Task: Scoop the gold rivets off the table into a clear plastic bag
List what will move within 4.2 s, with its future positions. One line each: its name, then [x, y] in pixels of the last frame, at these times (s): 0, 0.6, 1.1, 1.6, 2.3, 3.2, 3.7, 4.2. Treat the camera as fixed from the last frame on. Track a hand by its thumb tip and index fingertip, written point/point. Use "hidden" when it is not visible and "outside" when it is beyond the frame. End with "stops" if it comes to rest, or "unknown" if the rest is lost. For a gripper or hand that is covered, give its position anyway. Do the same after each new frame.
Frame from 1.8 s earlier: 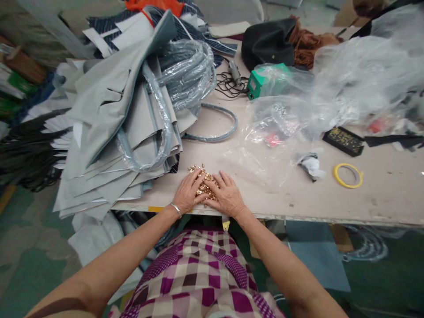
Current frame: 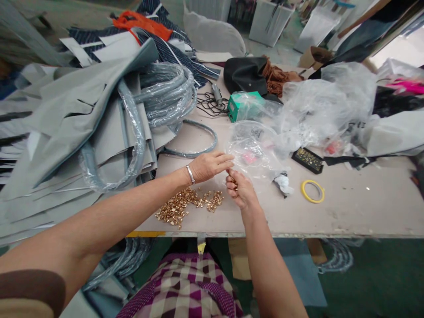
pile of gold rivets: [179, 206] [179, 206] [179, 206] [174, 202] [175, 196] [189, 183] [219, 200] [243, 162]
clear plastic bag: [253, 155] [246, 158] [241, 164] [241, 164] [241, 164] [241, 164] [241, 164] [245, 147]
left hand: [225, 167]/[231, 166] [218, 156]/[232, 155] [171, 236]/[154, 200] [174, 219]/[166, 192] [173, 203]/[167, 186] [177, 171]/[186, 171] [211, 185]/[217, 184] unknown
right hand: [228, 170]/[226, 174] [236, 155]/[232, 155] [195, 220]/[208, 194] [170, 231]/[172, 197] [172, 208]/[173, 189] [195, 170]/[190, 170] [224, 184]/[221, 184] [252, 150]/[252, 151]

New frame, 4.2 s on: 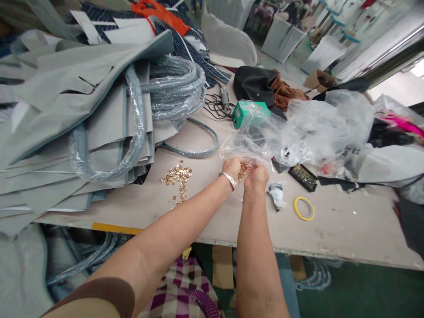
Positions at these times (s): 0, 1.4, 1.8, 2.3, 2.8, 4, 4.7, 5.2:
pile of gold rivets: [244, 170] [183, 201] [179, 201] [177, 199] [179, 210] [232, 201] [234, 172] [234, 172]
clear plastic bag: [248, 155] [242, 170] [242, 170] [242, 170] [242, 170] [242, 170] [240, 167] [232, 172]
right hand: [256, 159]/[256, 160] [161, 173]/[164, 162] [162, 201]/[158, 187] [162, 203]/[161, 185] [162, 200]/[158, 193] [237, 188]/[231, 194] [248, 165]/[243, 166] [192, 208]/[201, 192]

